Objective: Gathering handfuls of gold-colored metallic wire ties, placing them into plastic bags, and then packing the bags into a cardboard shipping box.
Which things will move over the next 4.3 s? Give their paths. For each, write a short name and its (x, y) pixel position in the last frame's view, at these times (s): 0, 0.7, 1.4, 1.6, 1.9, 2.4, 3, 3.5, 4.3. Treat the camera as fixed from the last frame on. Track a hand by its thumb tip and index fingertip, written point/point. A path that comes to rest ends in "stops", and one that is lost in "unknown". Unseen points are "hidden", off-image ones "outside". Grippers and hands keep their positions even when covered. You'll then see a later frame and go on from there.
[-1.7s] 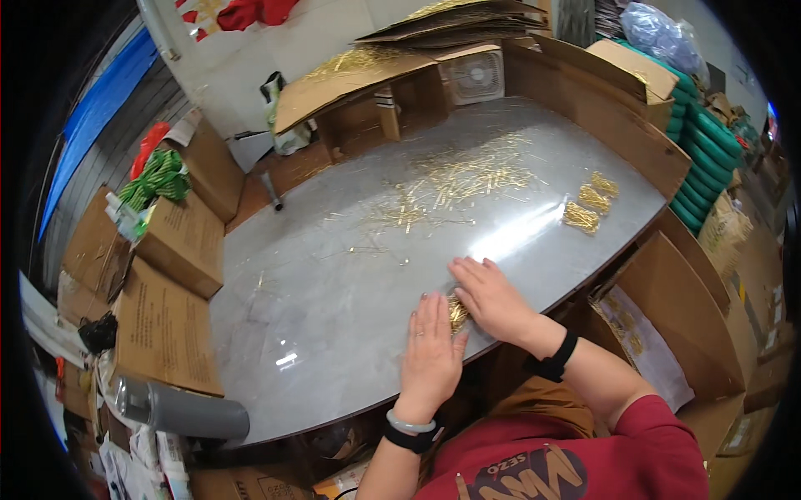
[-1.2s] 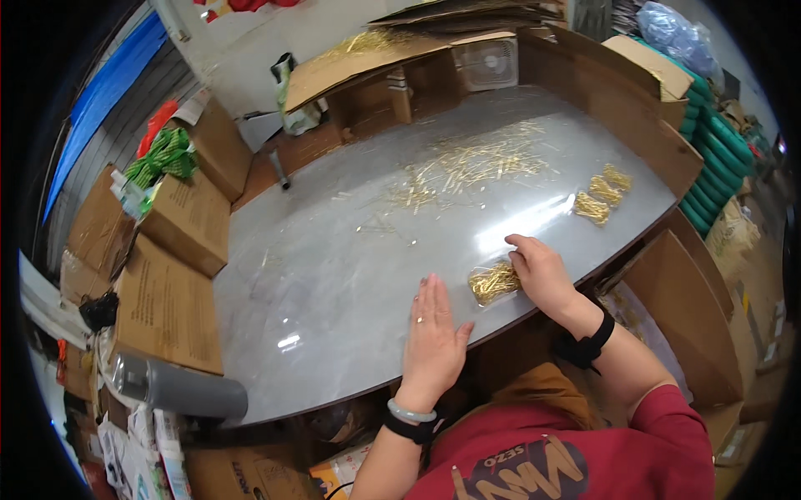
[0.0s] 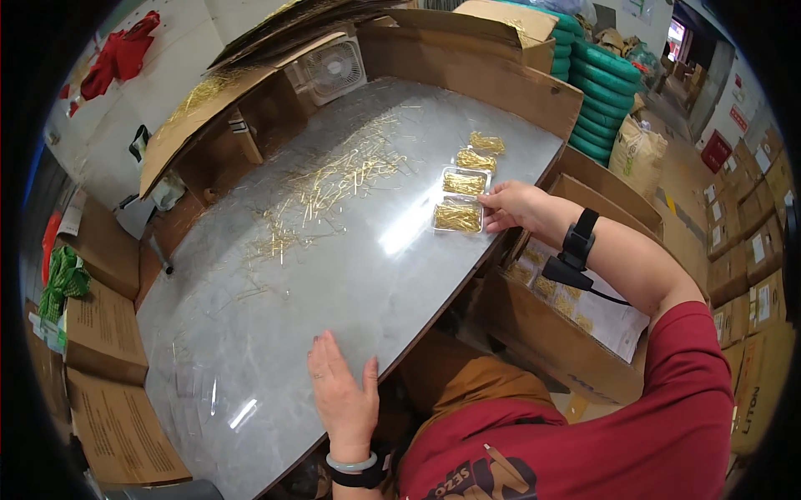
clear plastic pack of gold wire ties: (458, 217) (585, 254) (607, 314) (603, 338) (592, 364) (585, 367) stops
clear plastic pack of gold wire ties: (464, 184) (580, 227) (613, 301) (608, 322) (597, 348) stops
clear plastic pack of gold wire ties: (476, 161) (476, 161) (476, 161) (476, 161) (476, 161) (476, 161) (476, 161) (494, 180) (594, 310)
left hand: (371, 362)/(324, 334) (336, 371)/(306, 344) unknown
right hand: (477, 197)/(478, 205) (590, 254)/(591, 260) (612, 322)/(612, 326) (608, 345)/(608, 349) (595, 371)/(596, 375) (589, 387)/(591, 390) (511, 168)/(509, 179) (513, 186)/(512, 193) (602, 319)/(601, 320)

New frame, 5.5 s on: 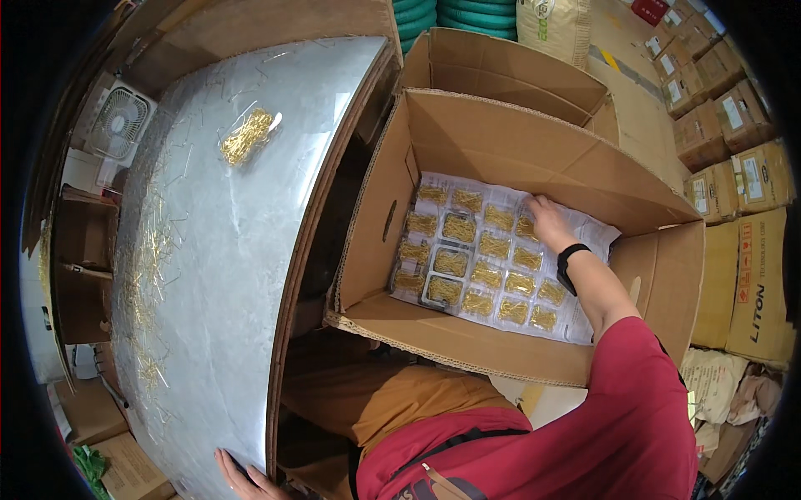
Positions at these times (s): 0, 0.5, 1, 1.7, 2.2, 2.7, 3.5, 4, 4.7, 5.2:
clear plastic pack of gold wire ties: (552, 292) (552, 292) (552, 292) (553, 291) (556, 291) (559, 227) (567, 253) (563, 297) hidden hidden
right hand: (537, 218)/(527, 200) (521, 222)/(509, 208) (523, 212)/(515, 196) (569, 289)/(568, 289) (570, 290)/(568, 289) (573, 226)/(572, 228) (579, 249)/(579, 254) (572, 271)/(571, 265) (522, 247)/(502, 229) (522, 241)/(504, 225)

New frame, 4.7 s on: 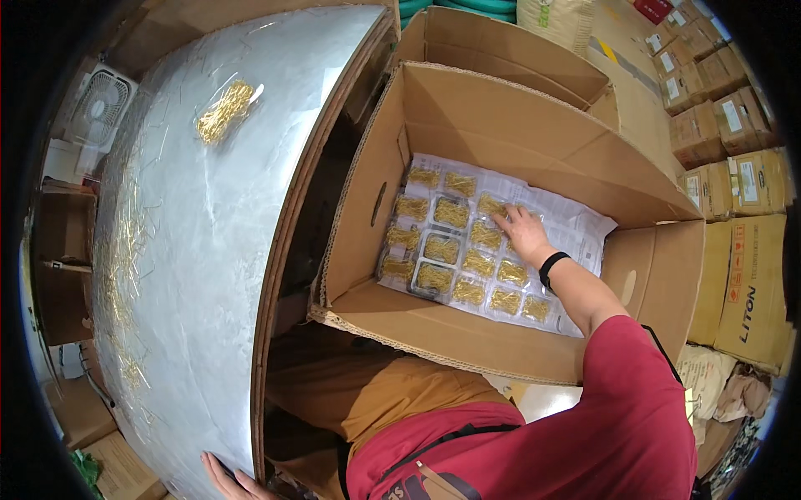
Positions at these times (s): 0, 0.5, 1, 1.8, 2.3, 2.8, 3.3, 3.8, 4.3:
clear plastic pack of gold wire ties: (517, 219) (517, 220) (525, 216) (529, 208) stops
right hand: (515, 234)/(495, 215) (516, 228)/(497, 211) (540, 213)/(541, 214) (524, 196)/(559, 196) (521, 199)/(560, 197) (505, 194)/(502, 187) (510, 187)/(508, 182) (474, 196)/(472, 181) (500, 223)/(500, 220)

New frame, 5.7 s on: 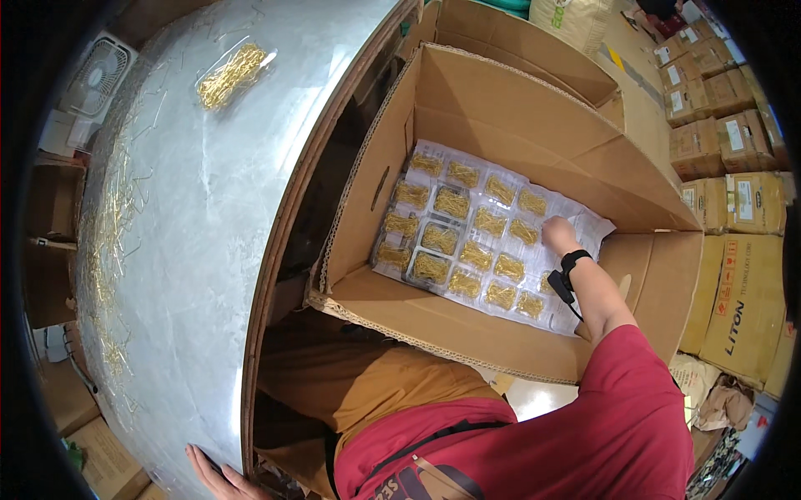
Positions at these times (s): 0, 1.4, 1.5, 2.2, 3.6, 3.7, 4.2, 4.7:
handful of loose gold wire ties: (114, 359) (114, 359) (114, 359) (114, 359) (114, 359) (114, 359) (114, 359) (143, 357)
left hand: (223, 463)/(196, 448) (224, 464)/(195, 447) (223, 462)/(195, 445) (215, 464)/(189, 447) (224, 463)/(199, 447) (235, 458)/(205, 444) (243, 440)/(206, 434) (239, 450)/(208, 440)
right hand: (540, 222)/(540, 226) (561, 281)/(559, 279) (560, 281)/(558, 280) (550, 276)/(550, 276) (561, 256)/(557, 271) (551, 236)/(548, 245) (162, 416)/(132, 398) (166, 384)/(143, 362)

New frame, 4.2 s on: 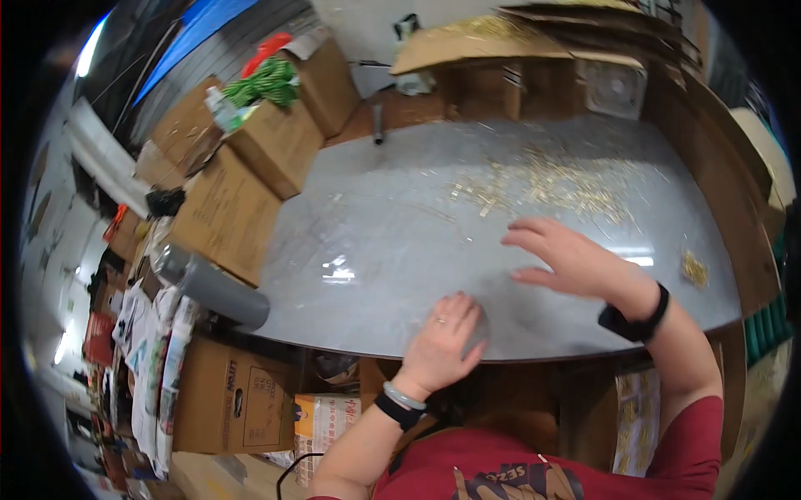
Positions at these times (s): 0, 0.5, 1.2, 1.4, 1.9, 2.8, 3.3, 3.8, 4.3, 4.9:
handful of loose gold wire ties: (482, 195) (477, 220) (485, 278) (472, 282) (483, 270) (472, 297) (441, 299) (463, 301) (448, 310) (451, 307)
left hand: (478, 343)/(475, 307) (481, 344)/(477, 313) (383, 325)/(367, 273) (428, 359)/(416, 308) (458, 348)/(450, 302) (441, 351)/(437, 309) (435, 345)/(413, 292) (460, 330)/(439, 280) (458, 339)/(440, 287) (452, 334)/(433, 283)
right hand: (519, 277)/(512, 239) (464, 247)/(465, 216) (493, 313)/(491, 279) (485, 320)/(489, 282) (468, 327)/(477, 286) (512, 317)/(546, 278) (475, 324)/(453, 304) (494, 265)/(487, 236) (482, 317)/(458, 295) (483, 293)/(480, 272)

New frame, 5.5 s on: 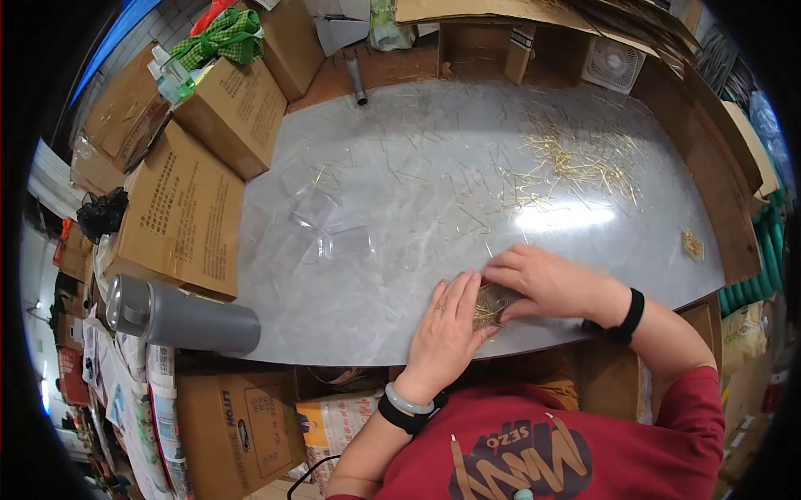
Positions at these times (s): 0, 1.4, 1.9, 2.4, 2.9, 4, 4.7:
handful of loose gold wire ties: (488, 307) (488, 305) (486, 312) (457, 314) (428, 315) (476, 312) (503, 315)
left hand: (493, 329)/(477, 273) (469, 332)/(469, 277) (471, 326)/(474, 289) (464, 324)/(438, 267) (436, 337)/(414, 277) (470, 331)/(464, 290) (487, 325)/(495, 286)
right hand: (504, 320)/(484, 276) (501, 334)/(507, 278) (501, 331)/(494, 285) (434, 316)/(440, 277) (450, 325)/(453, 292) (484, 341)/(486, 298) (509, 336)/(511, 288)

